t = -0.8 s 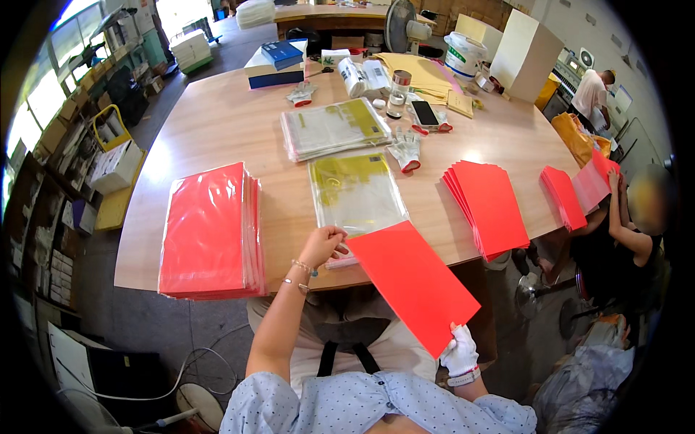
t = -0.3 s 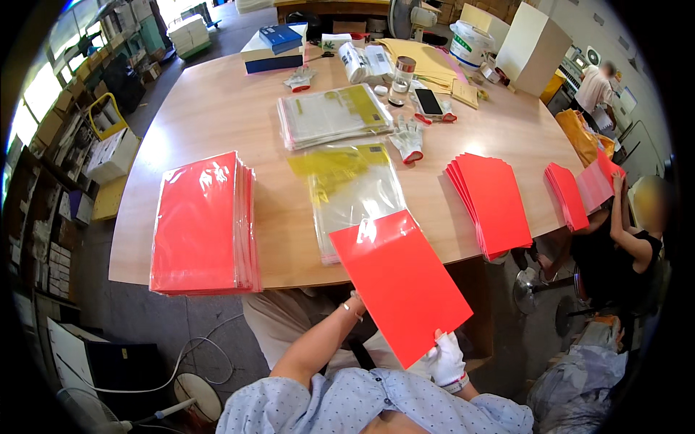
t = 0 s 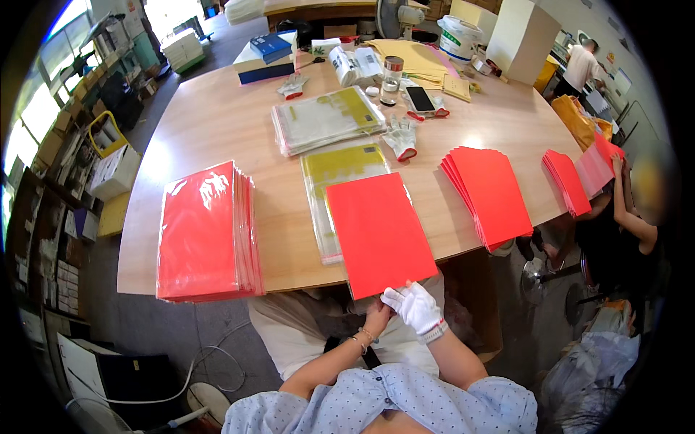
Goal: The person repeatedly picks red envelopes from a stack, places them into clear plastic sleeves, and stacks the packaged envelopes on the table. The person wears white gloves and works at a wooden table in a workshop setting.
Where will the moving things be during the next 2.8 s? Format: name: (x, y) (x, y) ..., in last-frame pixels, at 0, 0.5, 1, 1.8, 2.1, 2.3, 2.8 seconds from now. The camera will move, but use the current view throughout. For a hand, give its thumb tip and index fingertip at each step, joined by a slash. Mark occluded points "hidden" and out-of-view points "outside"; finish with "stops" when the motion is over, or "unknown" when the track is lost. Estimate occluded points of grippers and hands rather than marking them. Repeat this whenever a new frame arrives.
red envelope: (379, 232) (379, 232) (375, 234) (377, 236) (351, 239) (229, 209) (208, 238)
clear plastic sleeve: (379, 232) (379, 234) (375, 236) (377, 236) (351, 239) (229, 209) (208, 238)
left hand: (394, 304)/(393, 295) (346, 297)/(358, 298) (337, 304)/(340, 302) (337, 287)/(337, 291) (310, 289)/(306, 280) (181, 282)/(180, 272) (149, 282)/(139, 274)
right hand: (412, 287)/(403, 287) (358, 305)/(360, 301) (478, 317)/(478, 313) (427, 269)/(429, 266) (397, 287)/(392, 273) (298, 269)/(290, 254) (289, 266)/(279, 259)

